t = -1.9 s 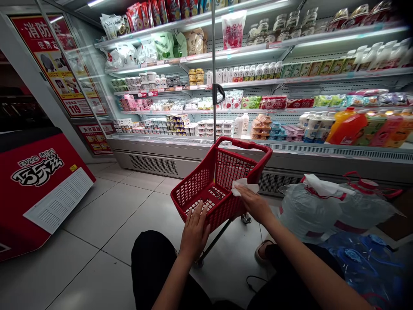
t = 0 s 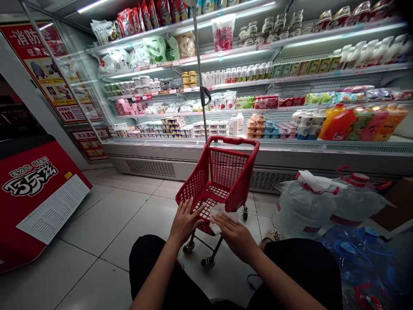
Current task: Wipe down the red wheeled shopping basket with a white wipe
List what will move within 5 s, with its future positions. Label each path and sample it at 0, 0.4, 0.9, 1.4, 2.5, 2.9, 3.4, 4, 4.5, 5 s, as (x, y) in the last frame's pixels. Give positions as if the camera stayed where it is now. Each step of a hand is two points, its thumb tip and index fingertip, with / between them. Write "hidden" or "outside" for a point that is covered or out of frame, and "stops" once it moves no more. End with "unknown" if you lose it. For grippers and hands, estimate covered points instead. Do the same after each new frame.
red wheeled shopping basket: (219, 183) (219, 184) (219, 183) (217, 182) (210, 181) (207, 181) stops
white wipe: (221, 217) (236, 213) (248, 214) (242, 212) (228, 213) (247, 199) (219, 223) (235, 209) (232, 212) (213, 218)
left hand: (202, 219)/(205, 203) (216, 219)/(217, 202) (215, 225)/(219, 208) (212, 226)/(220, 208) (214, 230)/(220, 209) (210, 228)/(217, 208) (209, 232)/(213, 209) (209, 228)/(206, 204) stops
right hand: (225, 230)/(211, 219) (234, 226)/(223, 212) (254, 228)/(245, 212) (249, 225)/(238, 212) (228, 227)/(218, 213) (250, 208)/(242, 196) (221, 234)/(209, 222) (235, 223)/(226, 210) (237, 221)/(225, 212) (217, 227)/(204, 215)

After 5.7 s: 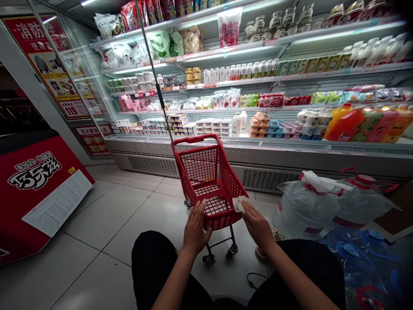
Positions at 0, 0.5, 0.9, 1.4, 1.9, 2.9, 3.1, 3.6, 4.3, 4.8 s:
white wipe: (240, 204) (213, 217) (236, 211) (225, 213) (222, 221) (226, 223) (215, 214) (204, 210) (202, 200) (215, 209)
left hand: (207, 223)/(206, 202) (206, 225)/(204, 203) (210, 223)/(209, 202) (215, 222)/(214, 204) (228, 232)/(222, 202) (230, 231)/(238, 227) (218, 221)/(224, 211) (207, 221)/(213, 207) (206, 208)/(211, 194) (214, 218)/(224, 206)
right hand: (244, 215)/(239, 201) (216, 227)/(202, 217) (238, 223)/(231, 210) (228, 222)/(220, 209) (224, 232)/(213, 221) (229, 229)/(219, 223) (230, 224)/(222, 209) (229, 231)/(225, 212) (239, 229)/(230, 212) (246, 227)/(234, 213)

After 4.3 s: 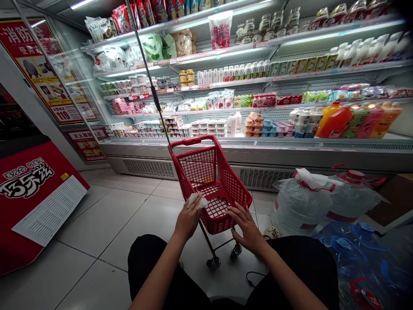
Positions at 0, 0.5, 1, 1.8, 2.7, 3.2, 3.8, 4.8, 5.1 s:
white wipe: (197, 201) (210, 211) (212, 205) (204, 196) (192, 185) (212, 201) (213, 200) (218, 220) (205, 216)
left hand: (202, 209)/(206, 196) (210, 220)/(219, 207) (214, 216)/(220, 202) (204, 205)/(211, 192) (191, 193)/(199, 182) (208, 209)/(219, 197) (210, 209)/(220, 197) (216, 229)/(225, 215) (201, 225)/(211, 210)
right hand: (235, 229)/(226, 212) (241, 227)/(229, 213) (231, 223)/(228, 212) (234, 237)/(232, 217) (235, 239)/(229, 218) (237, 238)/(230, 217) (234, 238)/(231, 215) (233, 226)/(232, 206) (226, 227)/(227, 207)

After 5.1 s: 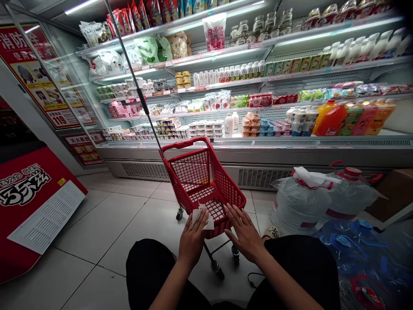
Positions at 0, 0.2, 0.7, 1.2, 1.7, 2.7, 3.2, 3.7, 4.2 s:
white wipe: (203, 219) (204, 218) (221, 220) (215, 221) (220, 229) (238, 213) (247, 206) (234, 214) (249, 199)
left hand: (199, 228)/(209, 212) (202, 230)/(210, 214) (225, 231)/(229, 216) (219, 236)/(225, 218) (217, 240)/(232, 227) (217, 233)/(215, 213) (215, 229)/(212, 210) (212, 230)/(212, 211) (215, 224)/(215, 212)
right hand: (225, 229)/(225, 209) (221, 232)/(221, 210) (231, 231)/(228, 210) (228, 237)/(222, 213) (229, 238)/(217, 221) (230, 229)/(221, 213) (246, 217)/(239, 202) (231, 229)/(221, 214) (246, 208)/(240, 196)

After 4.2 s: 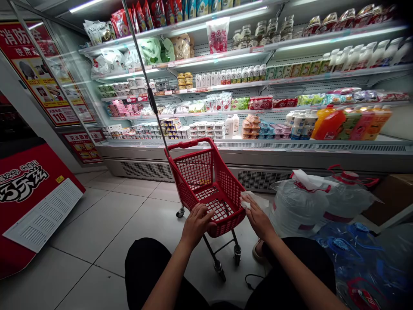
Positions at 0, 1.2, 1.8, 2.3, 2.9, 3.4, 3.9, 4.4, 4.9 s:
red wheeled shopping basket: (205, 185) (200, 186) (201, 186) (207, 187) (207, 186) (204, 185) (197, 185) (196, 185) (199, 184)
white wipe: (249, 200) (246, 203) (250, 201) (231, 195) (258, 198) (253, 205) (232, 210) (237, 209) (230, 210)
left hand: (215, 224)/(215, 212) (213, 210)/(211, 194) (205, 204)/(205, 189) (212, 205)/(213, 189) (205, 209)/(213, 190) (197, 205)/(201, 188) (211, 210)/(199, 193) (216, 209)/(199, 192) (201, 206)/(191, 190)
right hand: (246, 208)/(240, 196) (238, 212)/(234, 200) (240, 210)/(236, 194) (223, 204)/(219, 190) (250, 204)/(244, 192) (245, 213)/(240, 201) (230, 224)/(220, 211) (233, 220)/(225, 208) (232, 223)/(220, 211)

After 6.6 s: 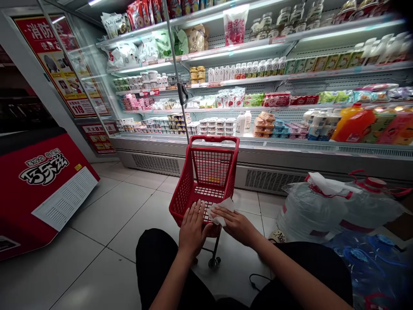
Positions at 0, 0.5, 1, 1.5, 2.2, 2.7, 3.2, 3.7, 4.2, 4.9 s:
red wheeled shopping basket: (206, 183) (206, 182) (206, 182) (205, 182) (205, 183) (207, 183) (217, 182) (225, 182) stops
white wipe: (221, 211) (218, 215) (219, 208) (220, 198) (229, 185) (225, 192) (226, 195) (222, 199) (252, 180) (229, 195)
left hand: (210, 223)/(205, 204) (211, 222)/(200, 201) (210, 218)/(200, 199) (216, 227)/(205, 204) (210, 222)/(215, 210) (202, 222)/(209, 208) (211, 219)/(210, 201) (209, 217)/(208, 199) stops
right hand: (224, 223)/(210, 213) (219, 232)/(206, 219) (219, 223)/(209, 210) (222, 209)/(212, 199) (228, 195)/(220, 187) (222, 201)/(215, 193) (227, 205)/(217, 194) (221, 212)/(211, 199) (248, 191)/(242, 179) (226, 209)/(217, 197)

